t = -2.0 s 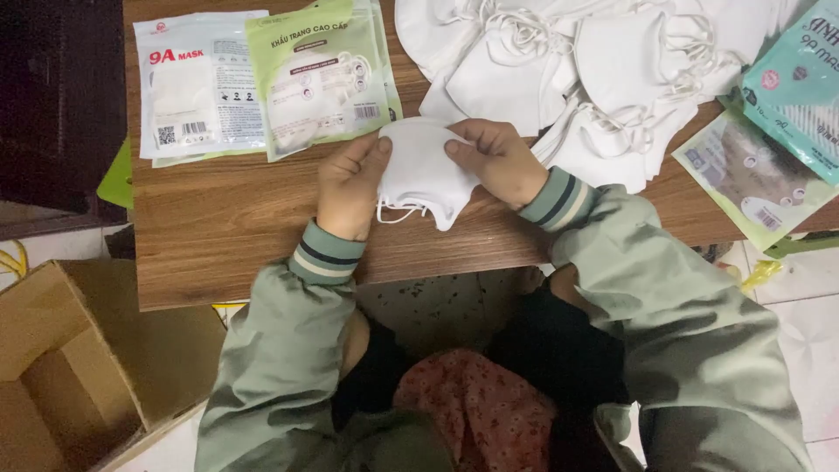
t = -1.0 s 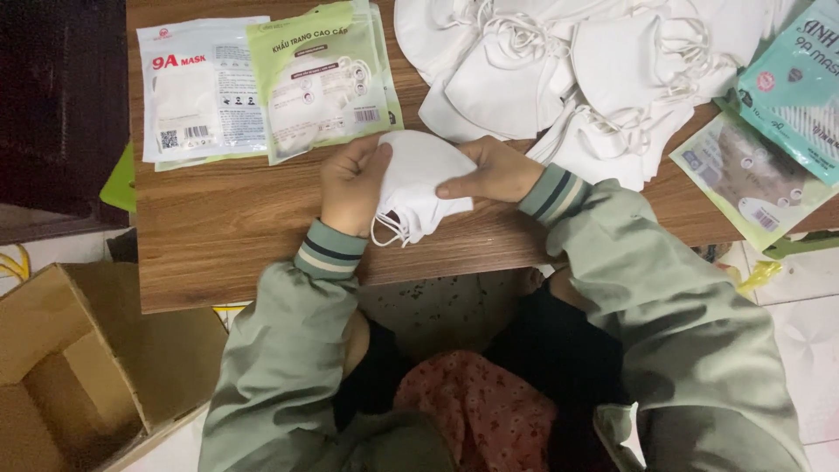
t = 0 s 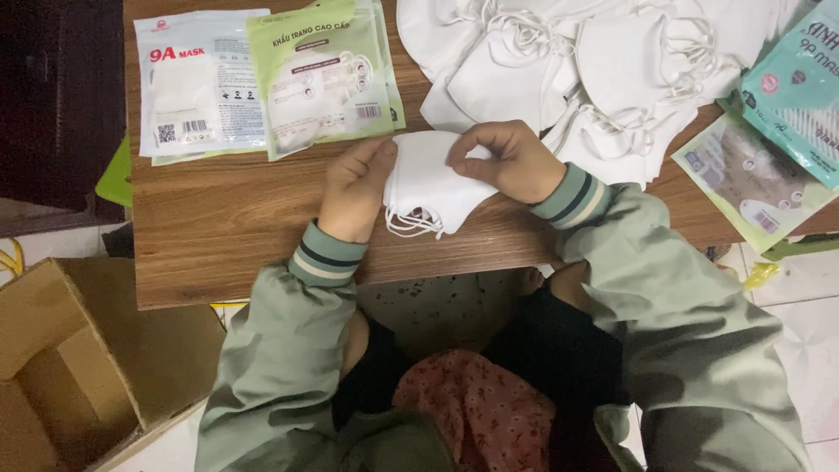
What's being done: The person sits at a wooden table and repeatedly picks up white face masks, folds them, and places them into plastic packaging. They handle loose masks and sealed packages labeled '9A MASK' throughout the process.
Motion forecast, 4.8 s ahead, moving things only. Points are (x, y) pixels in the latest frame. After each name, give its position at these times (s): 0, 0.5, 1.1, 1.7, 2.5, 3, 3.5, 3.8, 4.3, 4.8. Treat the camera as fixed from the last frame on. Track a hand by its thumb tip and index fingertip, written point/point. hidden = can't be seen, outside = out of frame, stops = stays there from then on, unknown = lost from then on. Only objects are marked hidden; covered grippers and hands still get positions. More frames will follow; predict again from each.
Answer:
stack of white face masks: (419, 181) (421, 174) (412, 164) (400, 153) (402, 153) (401, 154) (403, 154) (402, 154) (402, 154) (398, 133)
white face mask: (499, 84) (499, 84) (499, 84) (499, 84) (499, 84) (499, 84) (499, 84) (499, 84) (492, 81) (437, 179)
left hand: (393, 142)/(407, 135) (395, 153)/(392, 114) (389, 162)/(407, 151) (391, 158)/(394, 141) (391, 156)/(397, 143) (391, 156)/(397, 143) (393, 157)/(397, 143) (393, 157)/(397, 144) (393, 157)/(397, 144) (394, 147)/(406, 146)
right hand: (455, 168)/(450, 163) (445, 164)/(447, 128) (470, 141)/(478, 100) (489, 116)/(491, 117) (494, 127)/(492, 116) (491, 123)/(492, 121) (488, 130)/(489, 117) (487, 128)/(484, 115) (516, 94)/(516, 84) (471, 132)/(462, 131)

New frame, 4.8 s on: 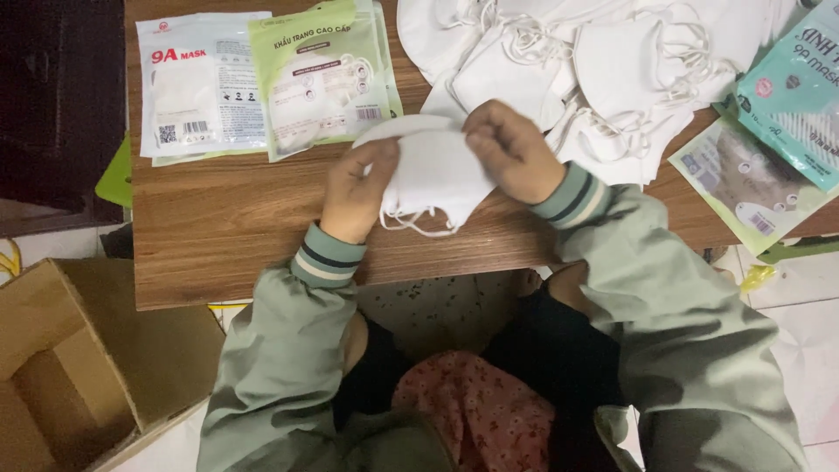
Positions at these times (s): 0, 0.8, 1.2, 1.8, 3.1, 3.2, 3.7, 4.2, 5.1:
stack of white face masks: (399, 134) (393, 155) (399, 159) (391, 154) (418, 173) (408, 161) (403, 157) (403, 157) (417, 164)
white face mask: (501, 79) (501, 79) (501, 79) (467, 139) (427, 181) hidden hidden hidden hidden
white face mask: hidden hidden hidden hidden (502, 79) (502, 79) (502, 79) (502, 79) (432, 172)
left hand: (395, 147)/(407, 147) (368, 142)/(379, 132) (368, 139)/(373, 170) (365, 137)/(361, 175) (398, 147)/(403, 146) (382, 147)/(387, 146) (376, 145)/(385, 150) (377, 144)/(386, 141) (379, 143)/(396, 147)
right hand: (471, 134)/(462, 133) (483, 134)/(486, 106) (493, 128)/(490, 112) (507, 108)/(490, 105) (452, 140)/(438, 138) (464, 129)/(460, 115) (504, 123)/(484, 104) (495, 123)/(486, 106) (459, 142)/(441, 136)

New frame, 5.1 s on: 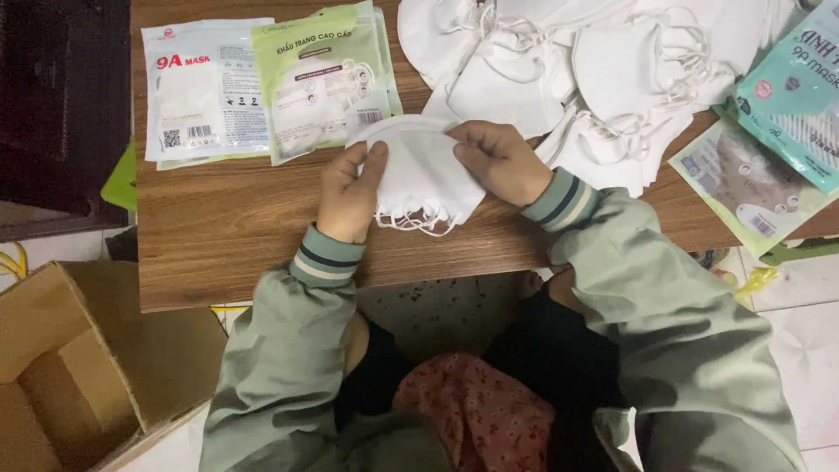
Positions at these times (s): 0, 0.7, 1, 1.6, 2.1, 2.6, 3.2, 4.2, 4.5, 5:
stack of white face masks: (417, 167) (424, 175) (400, 161) (402, 163) (402, 162) (399, 160) (419, 174) (408, 165) stops
white face mask: (502, 87) (502, 87) (502, 87) (502, 87) (502, 87) (494, 86) (430, 180) hidden hidden hidden
right hand: (458, 145)/(441, 139) (442, 149)/(438, 142) (471, 133)/(469, 110) (488, 130)/(488, 115) (501, 130)/(486, 114) (522, 88)/(502, 73) (443, 149)/(438, 148) (498, 133)/(489, 104) (502, 127)/(493, 105) (503, 118)/(509, 121)

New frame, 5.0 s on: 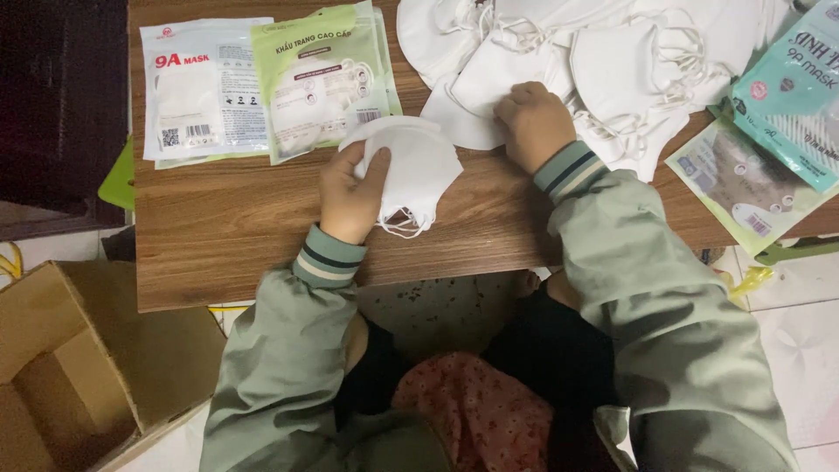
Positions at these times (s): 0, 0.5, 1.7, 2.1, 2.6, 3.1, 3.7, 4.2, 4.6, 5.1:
white face mask: (498, 77) (498, 77) (498, 77) (498, 77) (498, 77) (503, 88) (433, 165) (426, 178) hidden hidden
right hand: (503, 118)/(508, 121) (502, 117)/(510, 123) (502, 117)/(497, 113) (508, 131)/(499, 109) (534, 126)/(511, 97) (543, 95)/(520, 77) (469, 146)/(455, 144) (454, 158)/(446, 152) (513, 131)/(505, 106) (515, 123)/(507, 112)

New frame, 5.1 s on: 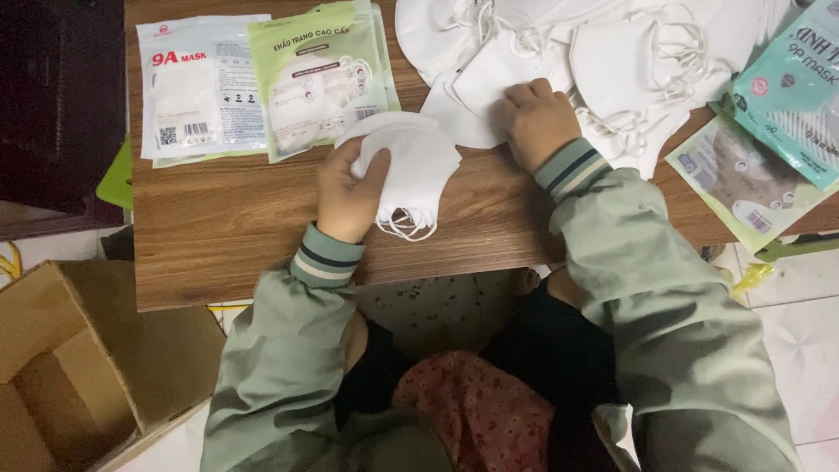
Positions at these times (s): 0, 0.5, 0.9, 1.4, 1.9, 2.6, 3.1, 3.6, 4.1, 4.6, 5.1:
stack of white face masks: (406, 165) (406, 164) (402, 160) (417, 173) (409, 192) (435, 174) (442, 201) (420, 184) (417, 183) (421, 182) (423, 187)
white face mask: (501, 75) (500, 75) (478, 104) (428, 179) hidden hidden hidden hidden hidden hidden hidden
left hand: (384, 151)/(391, 140) (384, 151)/(388, 140) (380, 148)/(388, 140) (406, 151)/(401, 143) (388, 163)/(385, 142) (390, 139)/(386, 133) (414, 166)/(415, 143) (393, 139)/(409, 148) (387, 138)/(402, 148) (381, 134)/(398, 140) (388, 133)/(403, 136)
right hand: (514, 120)/(507, 109) (527, 115)/(516, 87) (524, 97)/(514, 95) (460, 154)/(444, 146) (449, 184)/(427, 165) (439, 187)/(440, 158) (459, 189)/(448, 146) (457, 179)/(450, 121) (448, 192)/(442, 135) (455, 182)/(450, 116) (446, 187)/(441, 159)

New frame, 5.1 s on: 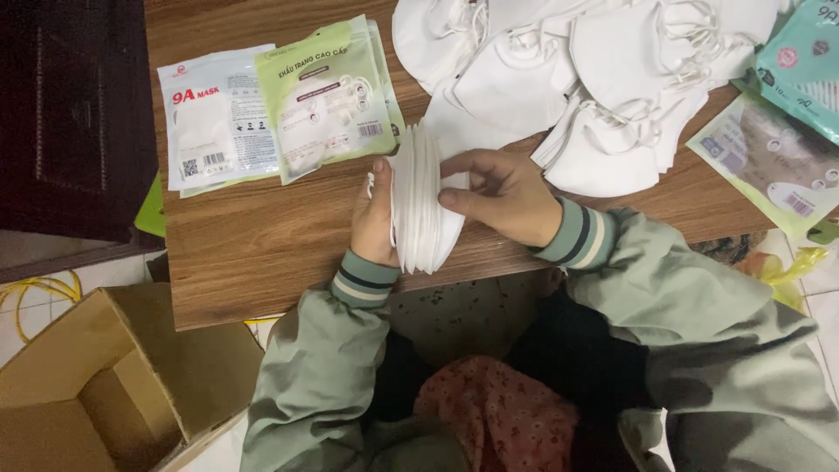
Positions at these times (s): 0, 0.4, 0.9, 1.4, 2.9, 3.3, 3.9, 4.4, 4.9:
left hand: (382, 150)/(402, 149) (383, 145)/(404, 145) (380, 154)/(401, 153) (380, 151)/(403, 150) (375, 153)/(399, 151) (374, 151)/(400, 151) (380, 153)/(403, 156) (381, 152)/(402, 159) (378, 159)/(385, 161)
right hand: (444, 197)/(437, 170) (451, 183)/(443, 134) (439, 204)/(436, 170) (445, 196)/(440, 132) (454, 173)/(447, 128) (444, 198)/(443, 153) (448, 184)/(444, 152) (447, 188)/(443, 146) (456, 175)/(457, 112)

